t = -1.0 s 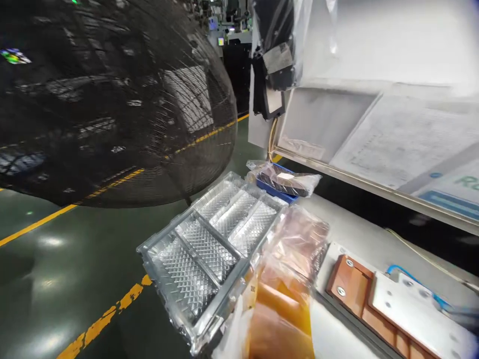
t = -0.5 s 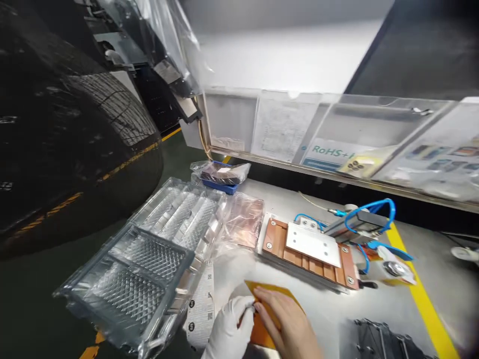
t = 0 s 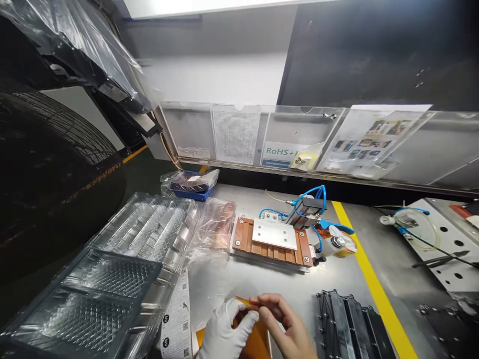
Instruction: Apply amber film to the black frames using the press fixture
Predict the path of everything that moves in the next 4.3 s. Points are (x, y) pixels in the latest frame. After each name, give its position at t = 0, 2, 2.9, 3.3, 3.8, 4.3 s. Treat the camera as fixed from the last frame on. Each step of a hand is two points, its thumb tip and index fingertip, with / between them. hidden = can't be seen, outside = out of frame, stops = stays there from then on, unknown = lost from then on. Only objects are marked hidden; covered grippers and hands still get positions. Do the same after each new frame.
amber film sheet: (253, 334) (284, 286) (276, 235) stops
stack of amber film sheets: (239, 339) (207, 296) stops
left hand: (254, 313)/(253, 314) (254, 275)/(253, 280) (254, 230)/(250, 232) stops

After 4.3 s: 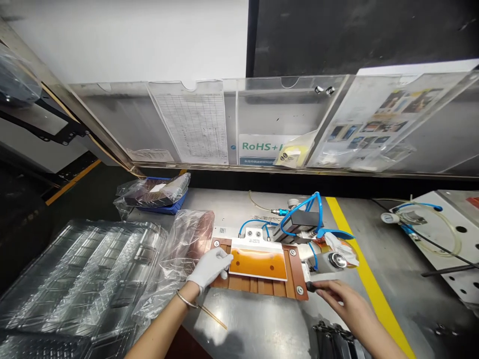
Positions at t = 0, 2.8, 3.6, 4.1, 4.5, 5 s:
black plastic frame: hidden (260, 265) (257, 261) (259, 318) outside outside
left hand: (234, 255)/(226, 262) (258, 289)/(262, 275) (227, 265)/(221, 253) (224, 311)/(218, 295) (206, 331)/(212, 312) (208, 348)/(223, 343)
right hand: (320, 291)/(314, 287) (326, 335)/(316, 311) (297, 282)/(294, 268) (310, 343)/(301, 321) outside outside

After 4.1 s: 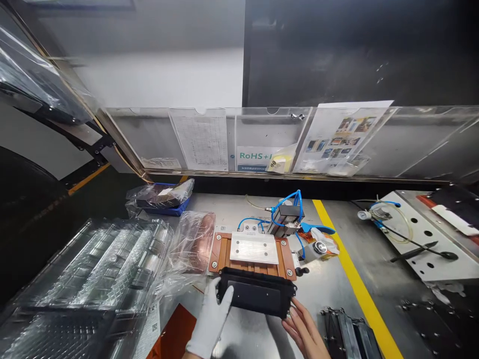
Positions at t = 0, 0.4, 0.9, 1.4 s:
black plastic frame: (256, 293) (258, 329) (264, 327) (254, 331)
left hand: (227, 286)/(221, 278) (214, 295)/(218, 285) (215, 312)/(226, 311) (252, 358)/(263, 346)
right hand: (296, 306)/(291, 298) (295, 346)/(280, 323) (297, 354)/(285, 332) (281, 357)/(270, 336)

